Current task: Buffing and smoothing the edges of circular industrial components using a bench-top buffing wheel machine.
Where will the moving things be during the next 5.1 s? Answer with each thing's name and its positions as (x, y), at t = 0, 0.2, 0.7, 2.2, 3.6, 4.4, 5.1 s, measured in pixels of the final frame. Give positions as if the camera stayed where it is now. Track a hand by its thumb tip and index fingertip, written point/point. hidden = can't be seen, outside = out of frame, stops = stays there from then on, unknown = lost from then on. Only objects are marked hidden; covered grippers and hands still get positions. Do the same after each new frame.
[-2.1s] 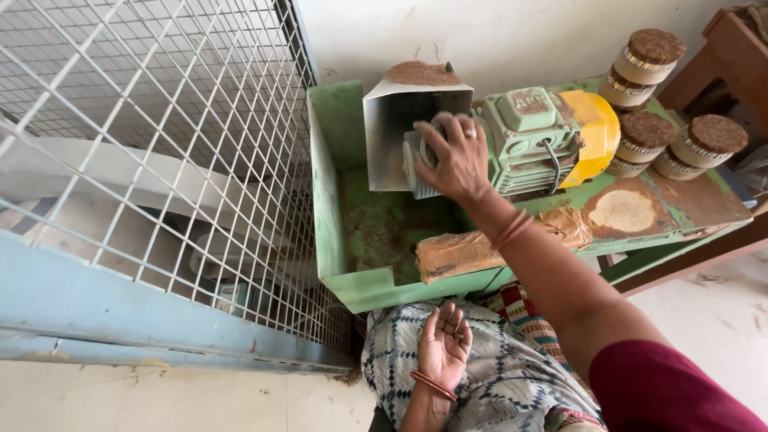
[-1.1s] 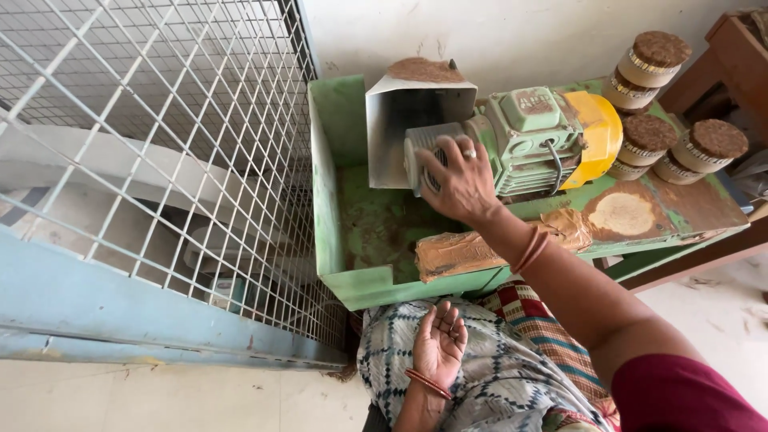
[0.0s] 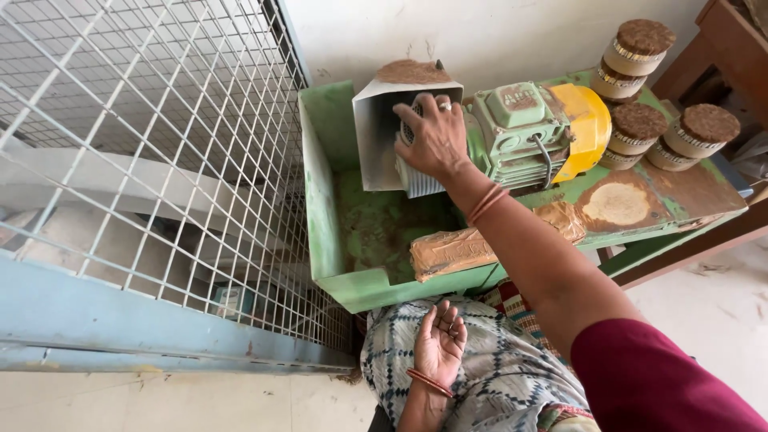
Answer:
round brown-bristled brush disc: (422, 127) (430, 182) (425, 145) (488, 308) (620, 182) (704, 113) (717, 115)
left hand: (431, 309)/(444, 306) (434, 311)/(447, 309) (432, 310)/(444, 306) (450, 301)/(489, 289) (434, 295)/(474, 280) (425, 299)/(464, 289) (431, 296)/(468, 285)
right hand: (401, 140)/(400, 105) (411, 196)/(403, 165) (401, 159)/(396, 126) (487, 335)/(470, 288) (600, 197)/(630, 145) (670, 117)/(706, 82) (607, 130)/(659, 105)

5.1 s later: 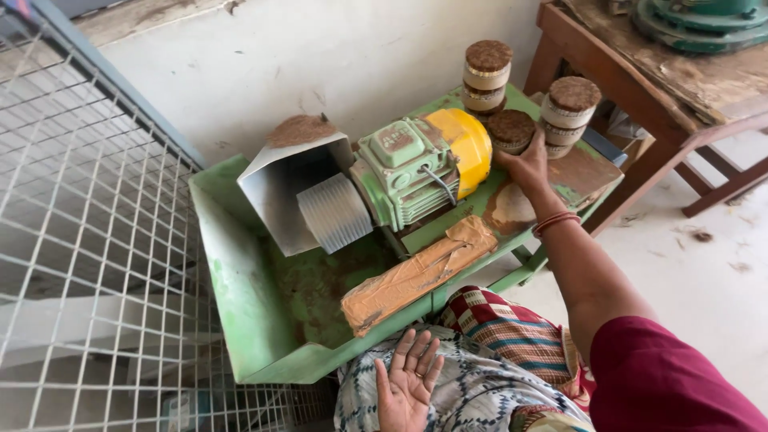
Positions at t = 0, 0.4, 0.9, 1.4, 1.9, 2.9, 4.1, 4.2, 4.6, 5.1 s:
round brown-bristled brush disc: (511, 132) (544, 200) (328, 237) (341, 269) (319, 276) (288, 218) (290, 221) (285, 225) (310, 253) (320, 278)
left hand: (376, 358)/(411, 332) (387, 367)/(426, 342) (372, 391)/(409, 361) (367, 386)/(402, 362) (373, 383)/(390, 372) stops
right hand: (493, 148)/(530, 116) (582, 190)/(559, 159) (316, 249)/(307, 217) (326, 274)/(312, 249) (309, 284)/(291, 261) (279, 228)/(264, 202) (278, 230)/(263, 204) (271, 230)/(256, 203) (301, 262)/(285, 235) (311, 287)/(291, 261)

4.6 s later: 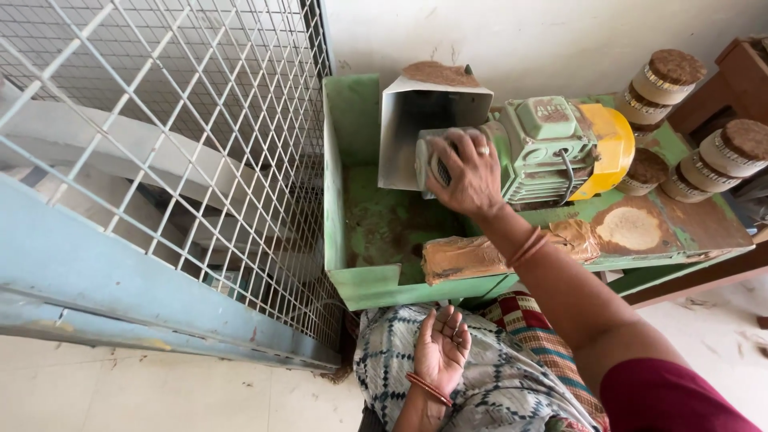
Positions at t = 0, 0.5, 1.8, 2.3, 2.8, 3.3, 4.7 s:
round brown-bristled brush disc: (451, 163) (451, 189) (466, 193) (459, 167) (454, 124) (442, 155) (447, 127)
right hand: (428, 172)/(431, 140) (428, 198)/(427, 164) (446, 197)/(443, 167) (438, 176)/(438, 144) (432, 137)/(432, 101) (419, 164)/(416, 131) (425, 135)/(424, 97)

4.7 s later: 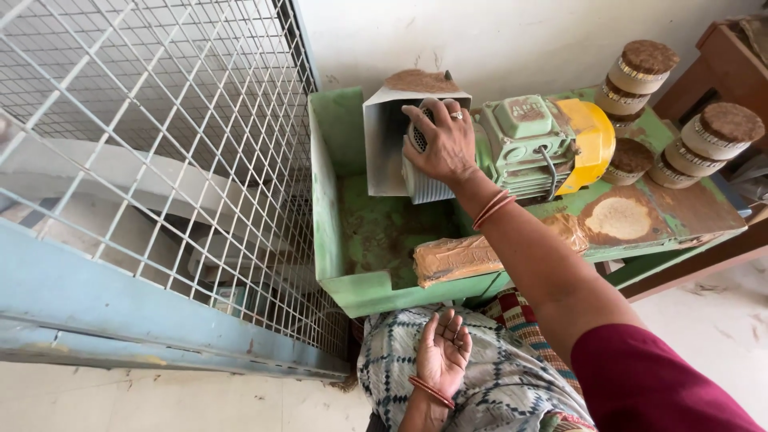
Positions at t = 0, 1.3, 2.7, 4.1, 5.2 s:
round brown-bristled brush disc: (430, 133) (430, 132) (457, 155) (445, 189) (444, 158)
right hand: (409, 142)/(405, 106) (410, 143)/(406, 107) (435, 163)/(436, 129) (424, 198)/(418, 164) (423, 170)/(422, 136)

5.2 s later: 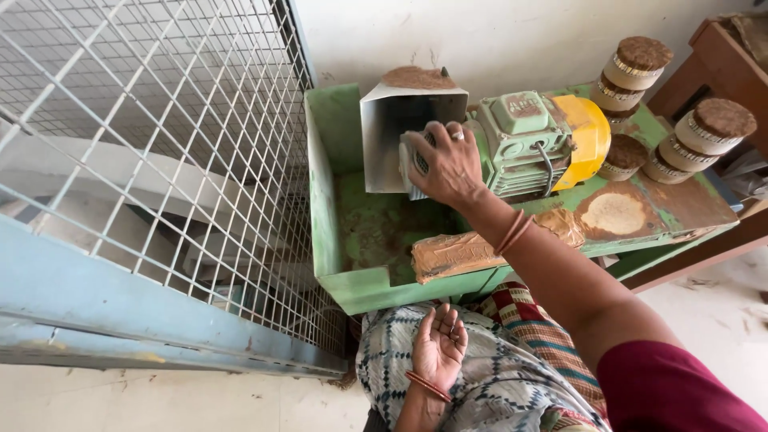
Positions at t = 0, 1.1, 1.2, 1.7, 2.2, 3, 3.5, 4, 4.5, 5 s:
round brown-bristled brush disc: (433, 155) (602, 197) (637, 169) (618, 181) (649, 175) (715, 163) (752, 64) (739, 87) stops
round brown-bristled brush disc: (623, 157) (623, 157) (623, 157) (623, 157) (623, 157) (623, 157) (623, 157) (626, 138) (634, 173) (653, 186)
left hand: (430, 313)/(444, 309) (429, 300)/(478, 282) (426, 297)/(472, 278) (429, 291)/(475, 277) (425, 292)/(471, 280) (424, 291)/(469, 279) (423, 292)/(469, 283) (431, 288)/(474, 277) (442, 293)/(485, 284) (443, 298)/(486, 286)
right hand: (413, 167)/(411, 133) (563, 213)/(593, 158) (588, 184)/(617, 143) (586, 198)/(620, 151) (613, 192)/(641, 149) (666, 158)/(755, 122) (726, 66)/outside (629, 158)/(625, 130) (605, 185)/(665, 162) (702, 184)/(661, 152)

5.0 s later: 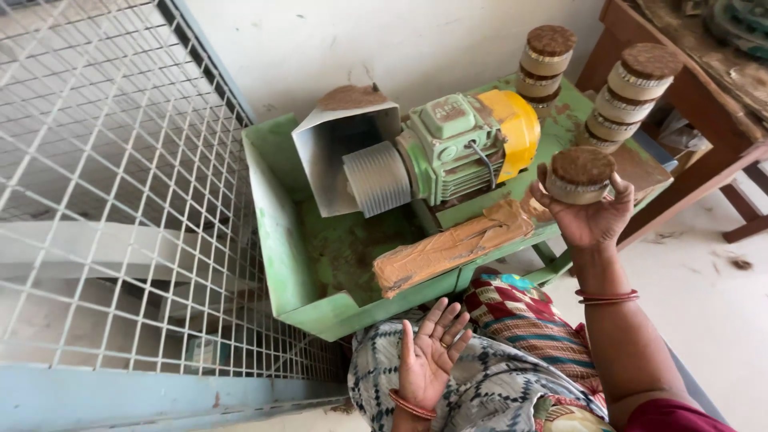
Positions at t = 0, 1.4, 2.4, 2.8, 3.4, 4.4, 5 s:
round brown-bristled brush disc: (580, 176) (368, 151) (389, 197) (373, 182) (365, 176) (374, 155) (374, 175)
left hand: (403, 320)/(444, 300) (390, 324)/(427, 303) (390, 325)/(425, 306) (388, 325)/(422, 305) (388, 325)/(419, 305) (393, 324)/(422, 306) (395, 323)/(425, 306)
right hand: (616, 172)/(578, 145) (341, 163)/(335, 133) (363, 214)/(352, 183) (345, 197)/(335, 164) (335, 191)/(325, 159) (344, 169)/(337, 136) (346, 191)/(336, 159)

